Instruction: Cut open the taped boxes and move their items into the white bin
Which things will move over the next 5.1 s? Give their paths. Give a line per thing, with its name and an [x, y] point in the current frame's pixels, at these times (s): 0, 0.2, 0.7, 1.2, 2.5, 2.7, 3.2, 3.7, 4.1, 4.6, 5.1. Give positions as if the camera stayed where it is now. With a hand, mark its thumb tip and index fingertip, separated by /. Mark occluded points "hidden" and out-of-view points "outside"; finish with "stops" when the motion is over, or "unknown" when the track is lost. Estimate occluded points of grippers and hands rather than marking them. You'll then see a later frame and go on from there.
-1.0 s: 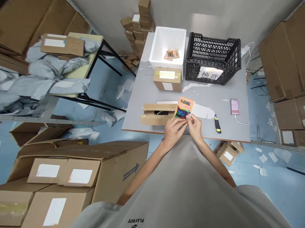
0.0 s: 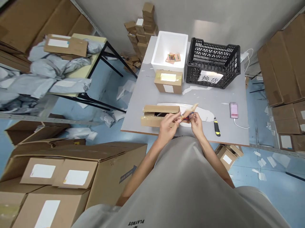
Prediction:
orange booklet: [187, 113] [193, 116] [181, 112] [172, 116] [182, 118] [182, 115] [181, 111] [181, 110] [180, 111] [178, 103] [173, 99]
left hand: [181, 119]/[182, 113] [192, 129]/[198, 127] [174, 111]/[173, 108] unknown
right hand: [189, 115]/[189, 116] [187, 115]/[184, 118] [185, 118]/[184, 120] [176, 128]/[173, 127] [189, 119]/[189, 117] [191, 119]/[189, 122] [184, 118]/[184, 115] [180, 117]/[183, 119] [178, 116]/[181, 120] [181, 109]/[181, 115] [176, 108]/[173, 111]

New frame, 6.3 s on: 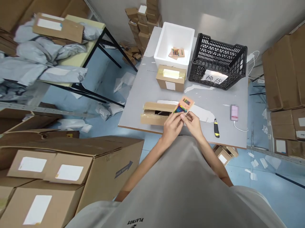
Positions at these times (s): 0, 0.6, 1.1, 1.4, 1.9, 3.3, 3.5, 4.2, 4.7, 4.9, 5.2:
orange booklet: [183, 108] [184, 127] [179, 50] stops
opened cardboard box: [158, 114] [158, 114] [158, 114] [158, 114] [161, 116] [240, 211] outside outside hidden hidden hidden
left hand: [183, 118]/[186, 114] [180, 121]/[180, 119] [144, 54]/[138, 45] [123, 85]/[125, 87] [138, 108]/[145, 113] [229, 199]/[225, 190] [254, 211]/[245, 193] [168, 189]/[170, 184] [89, 210]/[96, 204] [59, 225]/[72, 218] outside
right hand: [181, 114]/[182, 113] [186, 123]/[186, 124] [190, 64]/[189, 63] [189, 102]/[188, 103] [182, 116]/[181, 117] outside/[256, 218] outside [209, 179]/[208, 174] [138, 158]/[144, 152] [108, 158]/[116, 152] [64, 186]/[79, 177]

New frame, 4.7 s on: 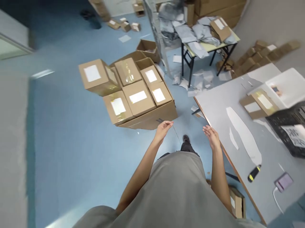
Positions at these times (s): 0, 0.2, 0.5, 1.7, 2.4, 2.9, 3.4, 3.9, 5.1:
narrow taped cardboard box: [98, 77] [98, 77] [98, 77] [82, 59] [219, 98] [218, 105] stops
left hand: [175, 124]/[172, 124] [163, 115]/[160, 118] [142, 113]/[142, 117] [85, 74]/[82, 78] [205, 98]/[204, 100] [192, 105]/[192, 106] [133, 94]/[134, 93] [123, 94]/[123, 92] [102, 112]/[100, 112]
right hand: [207, 127]/[206, 127] [196, 110]/[194, 111] [171, 101]/[172, 104] [96, 75]/[107, 73] [204, 103]/[213, 99] [200, 112]/[203, 108] [174, 94]/[179, 91] [139, 93]/[144, 89] unknown

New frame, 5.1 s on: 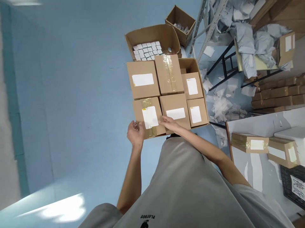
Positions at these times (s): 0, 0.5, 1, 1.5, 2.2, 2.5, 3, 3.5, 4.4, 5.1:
cardboard box with yellow tape: [150, 117] [185, 113] [273, 145] [265, 172] [255, 161] stops
large labeled cardboard box: [175, 113] [175, 113] [175, 113] [175, 113] [175, 113] [175, 113] [175, 113] [176, 112] [227, 125] [290, 213]
left hand: [140, 123]/[135, 120] [173, 119]/[175, 117] [269, 144]/[266, 142] [260, 163]/[260, 165] [252, 143]/[245, 143] [209, 122]/[204, 124] unknown

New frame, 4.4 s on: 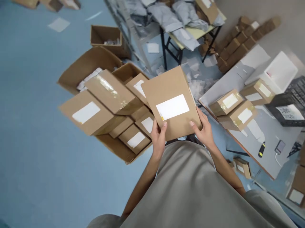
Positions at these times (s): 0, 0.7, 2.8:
large labeled cardboard box: [172, 104] [265, 136] [249, 123]
small labeled cardboard box: [147, 123] [147, 123] [146, 112]
left hand: [166, 121]/[162, 113] [254, 135]/[254, 131] [157, 122]/[156, 121]
right hand: [189, 122]/[194, 107] [270, 148]/[279, 147] [162, 118]/[168, 112]

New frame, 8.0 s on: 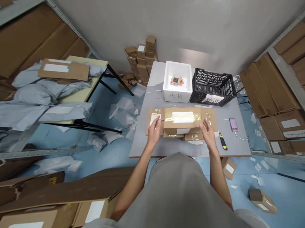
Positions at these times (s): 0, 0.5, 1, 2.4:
narrow taped cardboard box: [154, 120] [154, 120] [153, 119] [149, 106]
cardboard box with yellow tape: [173, 134] [173, 134] [172, 110] [168, 96]
large labeled cardboard box: [194, 136] [194, 136] [194, 134] [187, 120]
small labeled cardboard box: [210, 118] [210, 118] [208, 118] [201, 108]
long taped cardboard box: [183, 120] [182, 122] [180, 125] [178, 109]
left hand: [161, 119]/[161, 115] [142, 122]/[143, 122] [151, 121]/[150, 123] [154, 116]/[160, 111]
right hand: [200, 124]/[203, 117] [212, 124]/[214, 125] [208, 122]/[209, 123] [198, 113]/[194, 110]

